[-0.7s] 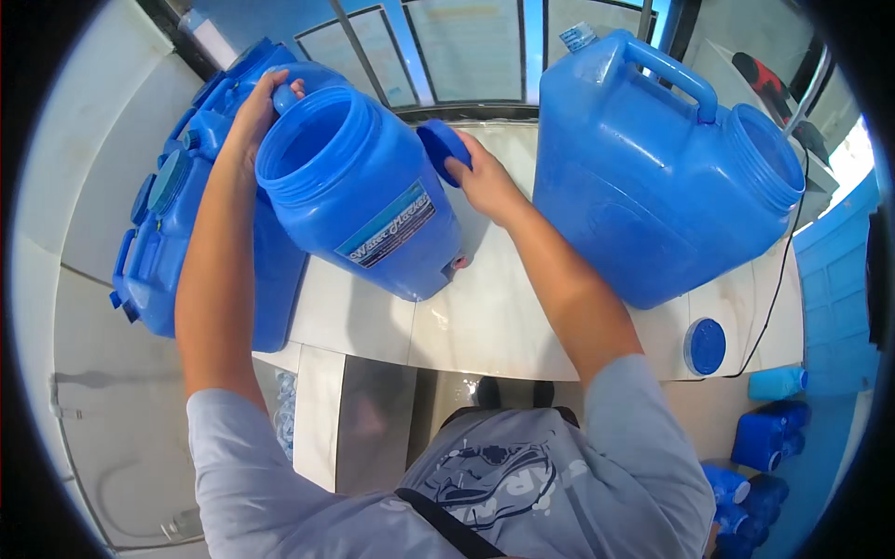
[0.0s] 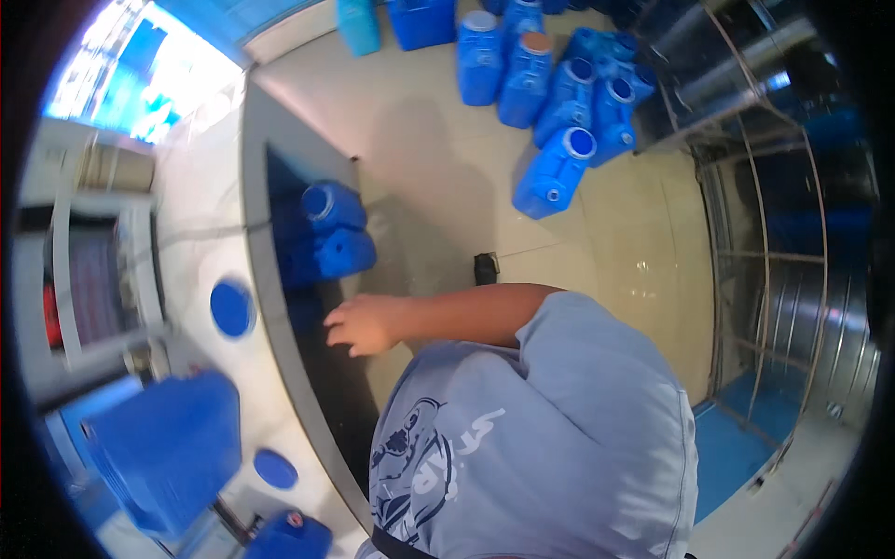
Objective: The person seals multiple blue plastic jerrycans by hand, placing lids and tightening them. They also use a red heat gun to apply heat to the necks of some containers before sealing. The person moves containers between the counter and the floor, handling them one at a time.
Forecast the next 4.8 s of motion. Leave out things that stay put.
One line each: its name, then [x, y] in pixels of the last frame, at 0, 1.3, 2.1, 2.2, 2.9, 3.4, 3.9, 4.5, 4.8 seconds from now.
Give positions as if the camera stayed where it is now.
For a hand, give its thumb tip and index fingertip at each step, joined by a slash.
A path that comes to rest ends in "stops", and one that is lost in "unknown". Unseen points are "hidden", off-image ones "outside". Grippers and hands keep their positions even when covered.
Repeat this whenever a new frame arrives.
blue jerrycan with white-rimmed lid: [554, 175] [554, 175] [568, 192] [583, 197] [646, 213] stops
blue jerrycan with dark blue lid: [565, 103] [565, 103] [565, 103] [565, 103] [565, 103] [559, 110] [545, 162] [469, 279] [444, 230]
blue jerrycan with white-rimmed lid: [613, 122] [613, 122] [613, 122] [613, 122] [613, 122] [606, 123] [607, 133] [606, 132] [577, 111]
left hand: [268, 474]/[266, 468] [312, 131]/[309, 133] [296, 273]/[297, 289] [297, 259]/[297, 274] [447, 134]/[434, 133] [574, 109]/[565, 117] [568, 168]/[552, 172] [493, 278]/[492, 286] [461, 227]/[459, 236]
right hand: [353, 357]/[331, 343] [564, 194]/[567, 203] [569, 196]/[564, 208] [584, 198]/[580, 202] [637, 176]/[652, 182] [603, 138]/[613, 133] [609, 137]/[614, 140] [637, 152]/[638, 151] [593, 136]/[596, 137]

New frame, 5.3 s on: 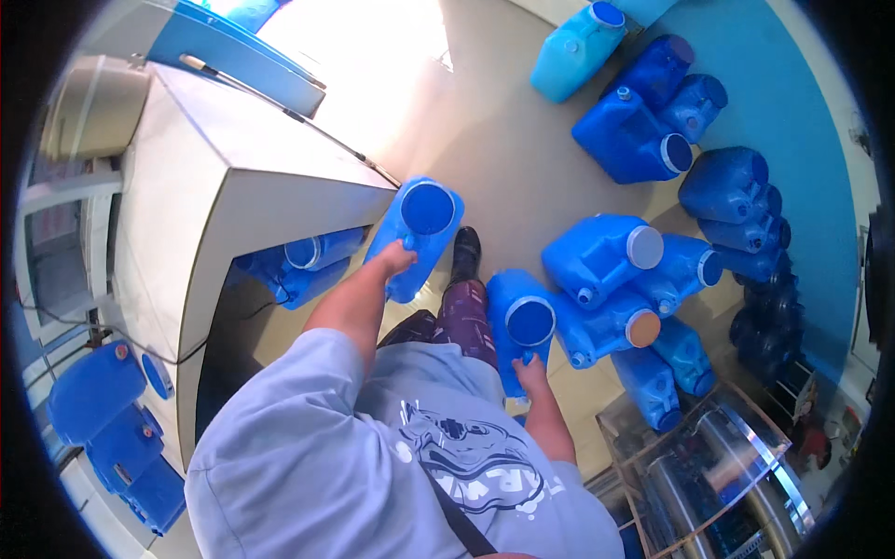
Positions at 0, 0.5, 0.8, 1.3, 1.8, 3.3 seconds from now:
blue jerrycan with dark blue lid: [415, 236] [416, 219] [435, 214] [435, 214] hidden [400, 224]
blue jerrycan with white-rimmed lid: [522, 327] [530, 297] [509, 284] hidden hidden [513, 312]
left hand: [417, 258]/[408, 253] [406, 241]/[394, 224] [358, 307]/[357, 287] [289, 418]/[286, 414] [369, 484]/[367, 478] [404, 239]/[394, 240]
right hand: [512, 361]/[523, 358] [534, 342]/[541, 334] [522, 198]/[520, 186] [80, 352]/[78, 354] [104, 314]/[105, 304] [504, 338]/[511, 346]

